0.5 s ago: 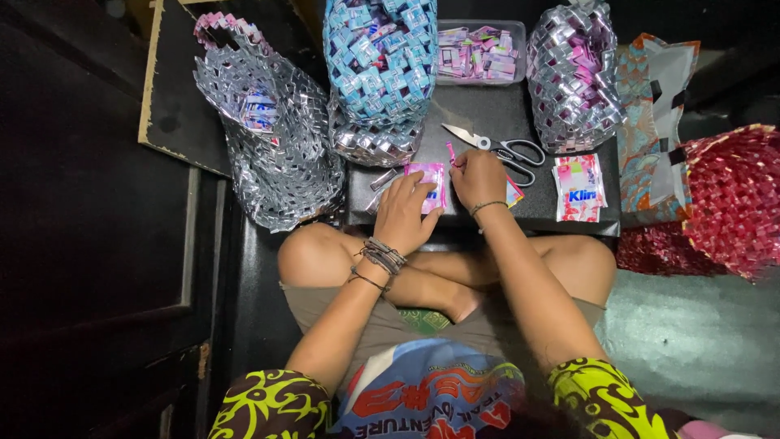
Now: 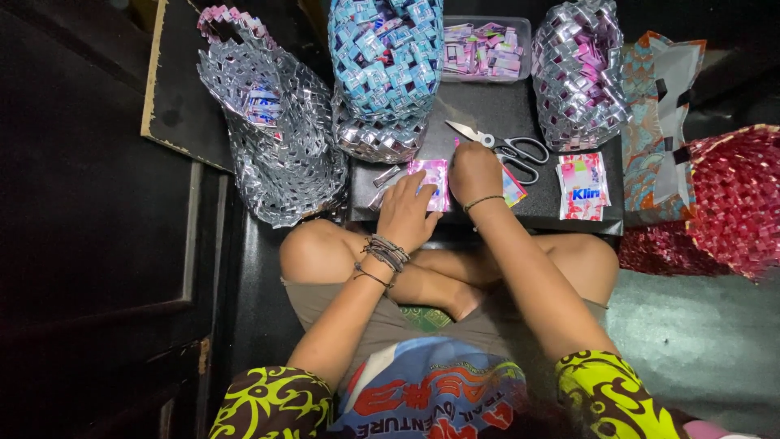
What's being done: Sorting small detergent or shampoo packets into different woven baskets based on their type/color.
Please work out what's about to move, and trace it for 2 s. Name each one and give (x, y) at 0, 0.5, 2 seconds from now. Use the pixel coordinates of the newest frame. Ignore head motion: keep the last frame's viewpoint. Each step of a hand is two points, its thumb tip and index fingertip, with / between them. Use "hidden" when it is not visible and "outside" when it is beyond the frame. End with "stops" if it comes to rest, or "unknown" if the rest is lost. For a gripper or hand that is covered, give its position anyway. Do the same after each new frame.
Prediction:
thin pink wrapper strip: (457, 144) (492, 143) hidden
left hand: (439, 214)/(433, 188) (450, 213)/(449, 183) (644, 212)/(675, 195)
right hand: (460, 165)/(463, 160) (493, 154)/(491, 138) (693, 176)/(693, 165)

